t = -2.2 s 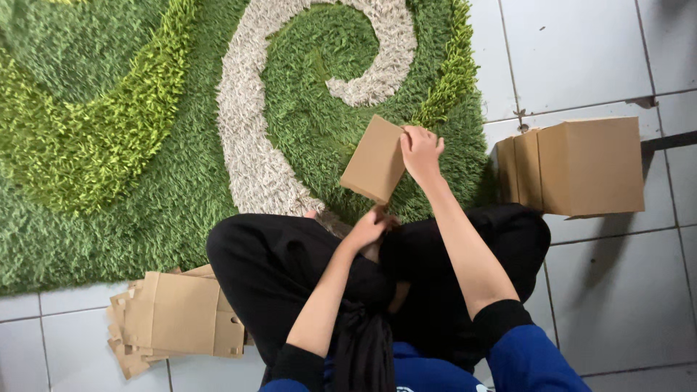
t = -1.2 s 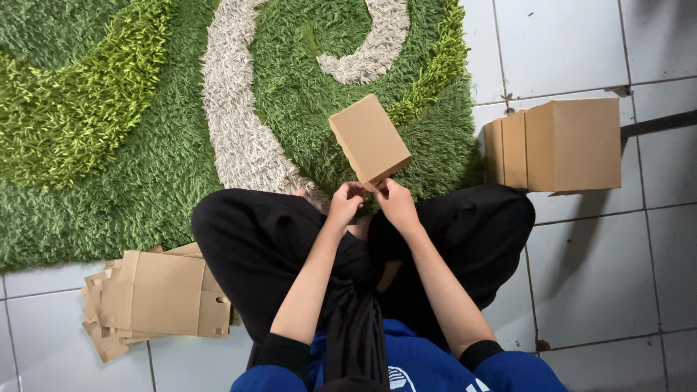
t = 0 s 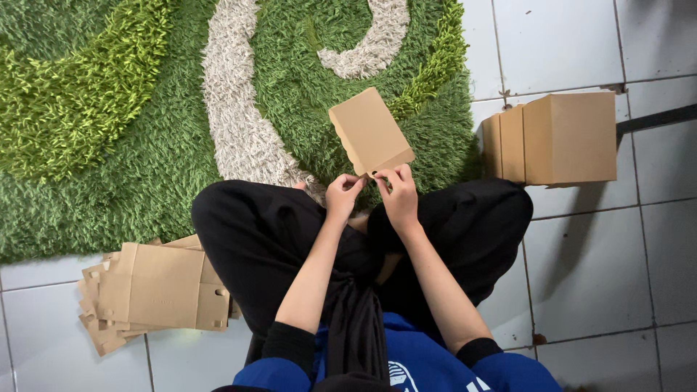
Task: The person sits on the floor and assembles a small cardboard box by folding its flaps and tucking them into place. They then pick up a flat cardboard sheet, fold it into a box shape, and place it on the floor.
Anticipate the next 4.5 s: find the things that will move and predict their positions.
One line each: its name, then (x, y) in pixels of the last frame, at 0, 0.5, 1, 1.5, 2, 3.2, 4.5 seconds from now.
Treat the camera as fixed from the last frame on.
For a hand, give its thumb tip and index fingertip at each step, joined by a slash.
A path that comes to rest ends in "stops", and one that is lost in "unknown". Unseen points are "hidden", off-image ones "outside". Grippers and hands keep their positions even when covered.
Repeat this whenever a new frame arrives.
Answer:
right hand: (378, 179)/(379, 178) (372, 178)/(375, 178) (376, 176)/(379, 173) (378, 176)/(380, 172) (375, 177)/(377, 176) (369, 179)/(371, 179) (367, 177)/(360, 162)

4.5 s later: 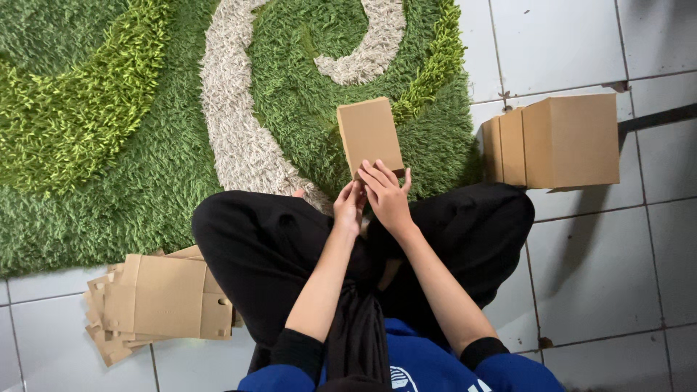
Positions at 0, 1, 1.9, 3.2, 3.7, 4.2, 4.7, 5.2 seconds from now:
small brown cardboard box: (369, 138) (369, 140) (372, 135) (545, 106) (635, 138) (609, 135) stops
left hand: (360, 179)/(357, 179) (354, 180)/(357, 179) (341, 105)/(340, 98) (347, 166)/(343, 157) (363, 171)/(367, 166) (369, 175)/(374, 169) (365, 187)/(367, 175) (163, 272)/(175, 259)
right hand: (366, 188)/(358, 172) (369, 186)/(359, 168) (375, 183)/(363, 165) (581, 149)/(596, 153) (657, 179)/(659, 180) (669, 197)/outside (402, 179)/(407, 186) (358, 214)/(374, 208)

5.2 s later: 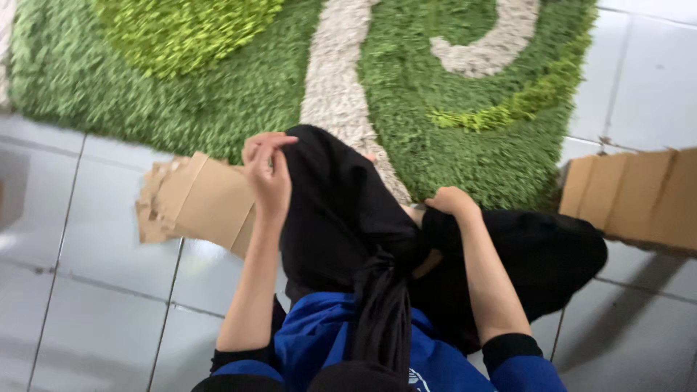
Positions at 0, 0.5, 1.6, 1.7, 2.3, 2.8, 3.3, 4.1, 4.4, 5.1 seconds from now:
die-cut brown cardboard sheet: (218, 204) (226, 188) (398, 53) (450, 80) (522, 112) (462, 133) (457, 134) (462, 123) (461, 123) outside
left hand: (277, 150)/(295, 142) (217, 205)/(198, 217) (384, 57)/(360, 38) (433, 78)/(408, 61) (442, 122)/(440, 123) (419, 132)/(408, 133) (430, 151)/(417, 131) (439, 151)/(425, 113) (412, 156)/(398, 126) (483, 48)/(524, 29)
right hand: (423, 200)/(439, 202) (427, 200)/(447, 206) (458, 167)/(449, 178) (522, 148)/(493, 150) (548, 145)/(567, 133) (477, 150)/(476, 139) (490, 163)/(503, 150) (495, 166)/(494, 153) (517, 156)/(520, 148) (559, 165)/(568, 160)

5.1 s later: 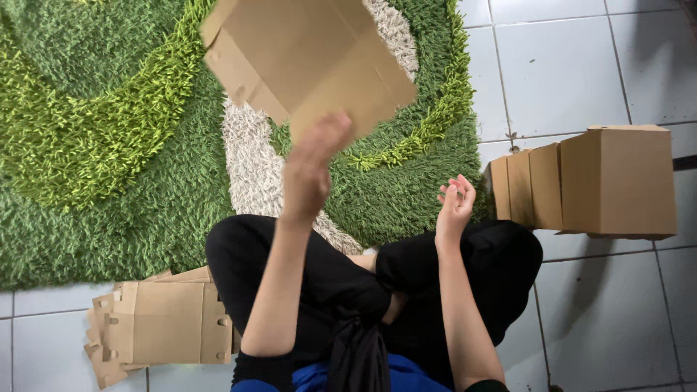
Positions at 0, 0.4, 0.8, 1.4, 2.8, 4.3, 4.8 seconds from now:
die-cut brown cardboard sheet: (305, 60) (386, 160) (384, 159) (384, 157) (384, 160) (357, 149) (355, 148)
left hand: (325, 143)/(347, 124) (368, 212)/(388, 197) (346, 204)/(332, 172) (367, 215)/(368, 192) (369, 228)/(366, 195) (364, 228)/(368, 195) (387, 248)/(370, 196)
right hand: (455, 187)/(460, 179) (446, 194)/(453, 178) (401, 218)/(404, 185) (393, 204)/(375, 177) (373, 230)/(375, 227) (380, 211)/(370, 185) (373, 184)/(373, 158)

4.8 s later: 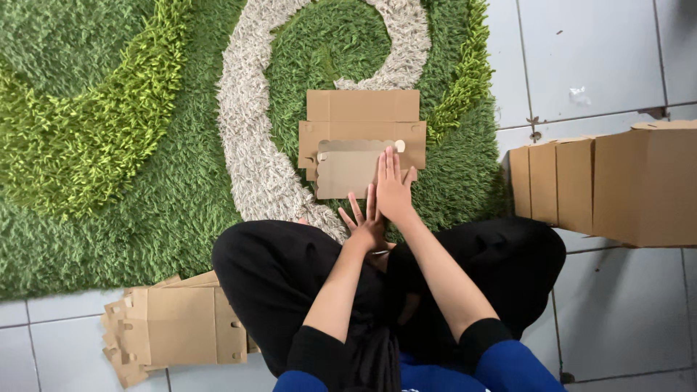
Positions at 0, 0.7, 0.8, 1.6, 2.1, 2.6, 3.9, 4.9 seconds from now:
left hand: (398, 250)/(380, 195) (380, 220)/(378, 193) (383, 225)/(377, 193) (392, 247)/(378, 195) (381, 220)/(378, 192) (377, 220)/(379, 190) (393, 239)/(377, 190) (391, 248)/(376, 191)
right hand: (383, 183)/(382, 155) (387, 212)/(381, 187) (388, 209)/(381, 184) (381, 183)/(379, 152) (384, 214)/(382, 192) (390, 209)/(382, 183) (392, 206)/(390, 169) (392, 174)/(389, 138)

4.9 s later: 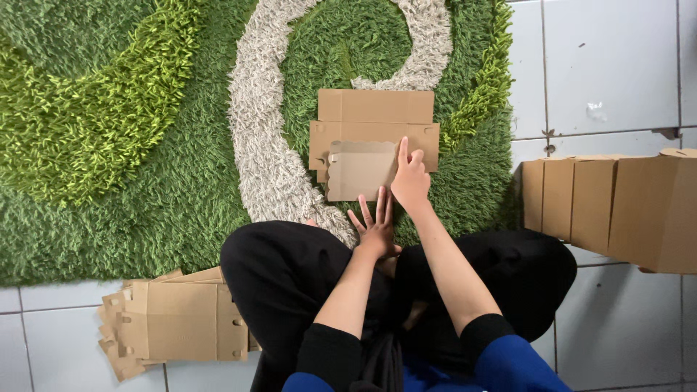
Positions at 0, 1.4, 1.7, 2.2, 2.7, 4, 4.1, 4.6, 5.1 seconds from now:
die-cut brown cardboard sheet: (374, 145) (372, 145) (373, 146) (385, 154) (388, 157) (387, 153) (386, 149) stops
left hand: (402, 253)/(390, 194) (402, 252)/(389, 195) (391, 234)/(389, 197) (373, 227)/(352, 194) (369, 225)/(347, 199) (365, 222)/(365, 201) (380, 226)/(362, 201) (371, 224)/(362, 200) (378, 224)/(364, 200)
right hand: (405, 177)/(405, 139) (392, 195)/(396, 169) (403, 210)/(397, 186) (422, 220)/(411, 191) (424, 232)/(417, 195) (395, 219)/(375, 209) (378, 225)/(359, 213) (364, 197)/(352, 169) (360, 198)/(346, 175)

